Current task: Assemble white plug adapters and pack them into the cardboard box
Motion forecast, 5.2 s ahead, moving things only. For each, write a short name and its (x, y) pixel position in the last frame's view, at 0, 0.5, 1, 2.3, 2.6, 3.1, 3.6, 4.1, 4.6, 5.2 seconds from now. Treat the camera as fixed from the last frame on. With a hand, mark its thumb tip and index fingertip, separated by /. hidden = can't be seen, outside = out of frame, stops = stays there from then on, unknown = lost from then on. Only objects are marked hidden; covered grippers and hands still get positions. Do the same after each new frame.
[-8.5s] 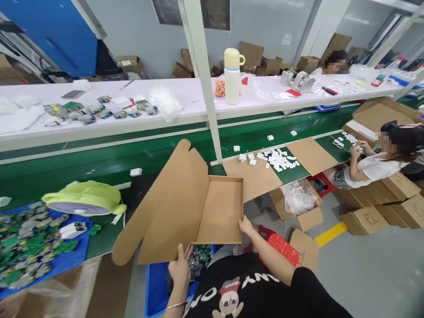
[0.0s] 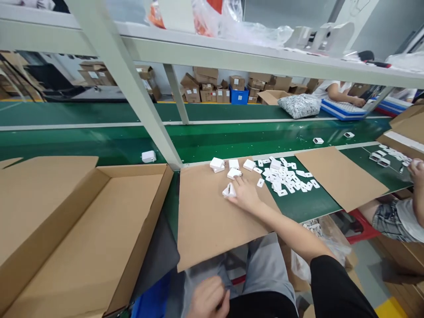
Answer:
white plug adapter: (230, 190) (239, 193) (202, 193) (211, 180) (211, 179) (215, 183) (215, 184) (220, 181) stops
white adapter end cap: (260, 183) (260, 183) (259, 184) (219, 170) (219, 179) (217, 183) (215, 184) (221, 183) stops
left hand: (226, 283)/(225, 296) (244, 196)/(242, 190) (206, 194)/(204, 190) (219, 182)/(212, 177) (213, 183)/(213, 174) (211, 182)/(215, 179) (212, 185)/(217, 178) (214, 178)/(223, 173) (213, 179)/(222, 175) (215, 177)/(221, 176)
right hand: (227, 198)/(232, 188) (241, 210)/(240, 189) (266, 184)/(260, 185) (221, 174)/(219, 169) (220, 184)/(219, 178) (217, 186)/(216, 181) (220, 178)/(217, 181) (221, 179)/(222, 178) (219, 180)/(222, 181) (221, 179)/(220, 181)

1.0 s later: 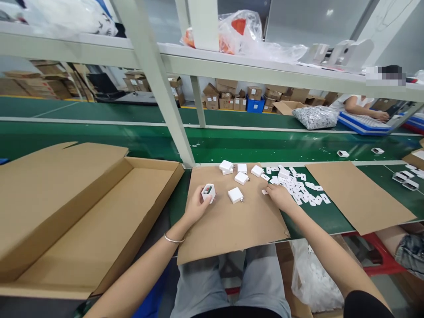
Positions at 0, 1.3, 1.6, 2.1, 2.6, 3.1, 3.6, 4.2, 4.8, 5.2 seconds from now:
white plug adapter: (208, 193) (219, 181) (218, 180) (222, 185) (221, 185) (226, 183) stops
white adapter end cap: (264, 192) (227, 172) (226, 181) (224, 184) (221, 185) (227, 185) (225, 185) (225, 185) hidden hidden
left hand: (212, 194)/(211, 190) (225, 184)/(220, 178) (220, 184)/(220, 176) (218, 183)/(222, 181) (218, 185)/(224, 180) (221, 179)/(230, 175) (220, 180)/(229, 178) (222, 179)/(228, 179) (174, 214)/(164, 199) (146, 246)/(150, 243)
right hand: (272, 192)/(266, 192) (228, 176)/(227, 172) (226, 185)/(226, 180) (223, 188)/(223, 182) (226, 180)/(224, 183) (228, 181)/(229, 180) (226, 182)/(228, 183) (228, 181)/(227, 183) (223, 187)/(226, 184) (221, 188)/(226, 185)

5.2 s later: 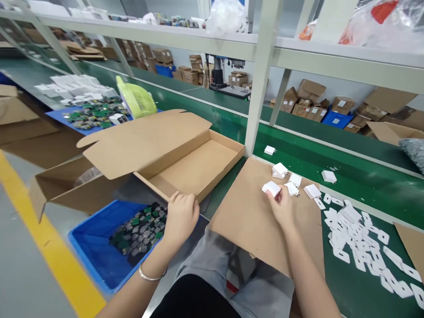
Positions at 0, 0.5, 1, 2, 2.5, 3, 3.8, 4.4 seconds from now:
open cardboard box with lid flap: (176, 155) (176, 155) (183, 159) (154, 144) (165, 160) (163, 155) (171, 154) (171, 154)
white plug adapter: (272, 189) (221, 205) (187, 221) (203, 210) (174, 221) (179, 197) (248, 196) (238, 204)
black mat: (139, 192) (139, 192) (141, 195) (127, 172) hidden hidden hidden hidden
left hand: (196, 202)/(199, 202) (137, 197)/(136, 204) (149, 203)/(156, 202) (171, 201)/(175, 201) (153, 203)/(131, 189) (160, 197)/(162, 200) (234, 204)/(233, 185) (246, 210)/(247, 192)
right hand: (267, 191)/(273, 191) (219, 213)/(222, 195) (186, 227)/(189, 216) (204, 228)/(198, 184) (171, 229)/(181, 216) (186, 186)/(180, 194) (245, 206)/(252, 191) (241, 215)/(237, 201)

